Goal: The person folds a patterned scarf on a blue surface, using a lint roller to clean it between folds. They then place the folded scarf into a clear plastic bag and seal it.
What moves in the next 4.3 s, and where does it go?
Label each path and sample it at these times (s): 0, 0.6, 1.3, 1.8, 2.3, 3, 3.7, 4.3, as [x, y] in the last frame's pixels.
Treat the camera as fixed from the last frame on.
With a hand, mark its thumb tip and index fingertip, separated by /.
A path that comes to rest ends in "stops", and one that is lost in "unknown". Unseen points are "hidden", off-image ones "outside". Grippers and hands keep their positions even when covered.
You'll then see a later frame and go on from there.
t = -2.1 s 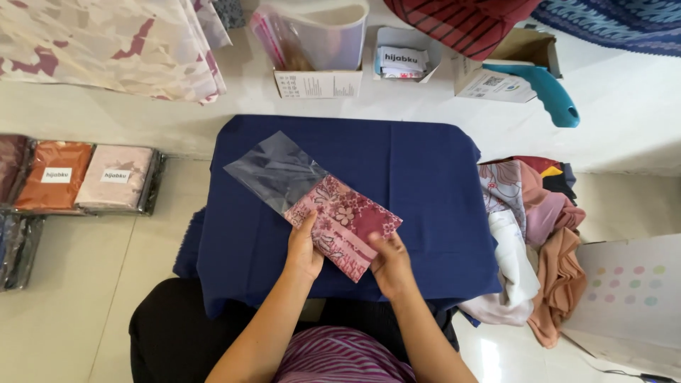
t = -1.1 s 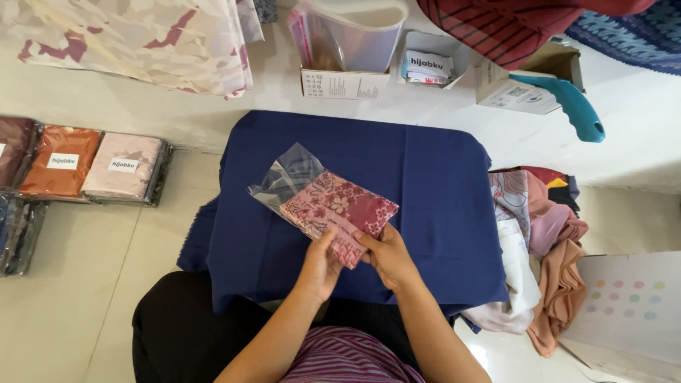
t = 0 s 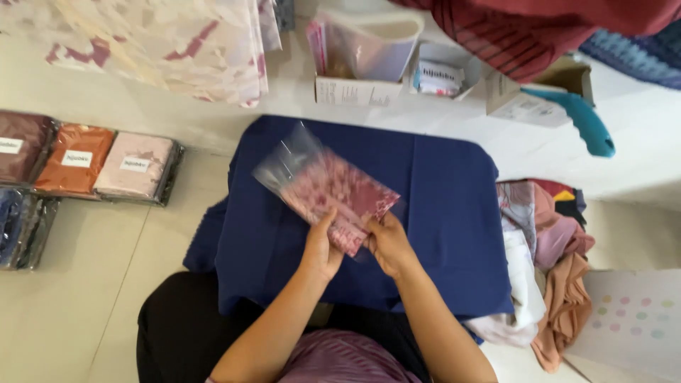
folded pink floral scarf: [338, 199] [323, 189] [322, 191] [336, 199] stops
clear plastic bag: [326, 191] [330, 196] [337, 199] [349, 199] [350, 203] [343, 203] [344, 202] [354, 201]
left hand: [336, 210]/[334, 206] [349, 219]/[346, 215] [336, 213]/[331, 210] [340, 209]/[339, 195] [340, 210]/[329, 179] [351, 215]/[341, 180] [350, 210]/[342, 179] [337, 203]/[332, 178]
right hand: [363, 220]/[364, 211] [353, 209]/[349, 205] [352, 207]/[354, 201] [374, 195]/[374, 187] [370, 197]/[373, 190] [367, 197]/[368, 182] [362, 194]/[364, 190] [340, 199]/[341, 174]

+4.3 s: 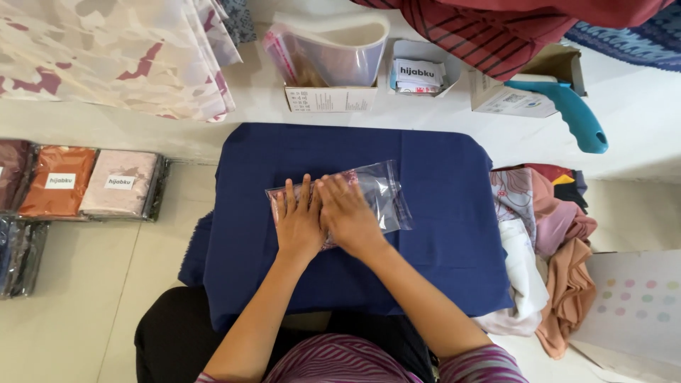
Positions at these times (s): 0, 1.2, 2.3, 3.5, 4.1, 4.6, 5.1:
folded pink floral scarf: [322, 212] [319, 207] [343, 176] [336, 214] [341, 209] [331, 210] [328, 217]
clear plastic bag: [340, 206] [335, 204] [346, 177] [356, 225] [360, 215] [349, 212] [348, 218]
left hand: [325, 209]/[316, 183] [335, 185]/[326, 169] [309, 151]/[300, 144] [335, 186]/[342, 172] [333, 199]/[342, 176] [327, 204]/[326, 179] [327, 207]/[322, 181]
right hand: [324, 208]/[323, 181] [399, 224]/[396, 228] [383, 147]/[385, 158] [367, 188]/[363, 167] [334, 206]/[350, 179] [331, 217]/[345, 185] [335, 219]/[344, 187]

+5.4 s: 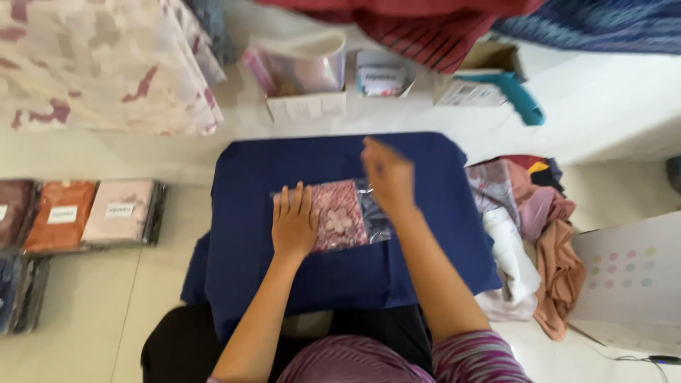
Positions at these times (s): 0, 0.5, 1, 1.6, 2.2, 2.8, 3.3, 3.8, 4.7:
white hijabku label card: [381, 78] [376, 72] [375, 74] [333, 193] [358, 210] [426, 208] [386, 192] [358, 200] [340, 206]
left hand: [316, 209]/[309, 187] [314, 207]/[306, 184] [314, 208]/[306, 185] [331, 209]/[330, 211] [340, 205]/[336, 203] [377, 196]/[392, 174] [378, 183]/[377, 184] [379, 176]/[385, 161] [319, 223]/[307, 196]
right hand: [363, 156]/[363, 145] [380, 83]/[377, 75] [386, 74]/[384, 71] [341, 192]/[338, 200] [367, 210]/[366, 207] [430, 209]/[428, 208] [394, 190]/[393, 190] [362, 198]/[366, 196] [351, 207]/[349, 199]

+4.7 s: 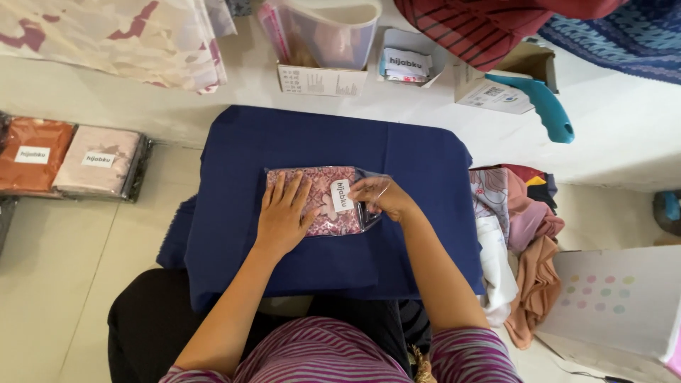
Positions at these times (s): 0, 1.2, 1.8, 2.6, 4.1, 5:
white hijabku label card: [342, 195] [336, 194] [332, 198] [329, 197] [315, 195] [314, 196]
right hand: [353, 198]/[351, 189] [350, 195]/[349, 187] [348, 199]/[345, 193] [342, 192]/[339, 190] [343, 187]/[330, 183] [342, 187]/[326, 179]

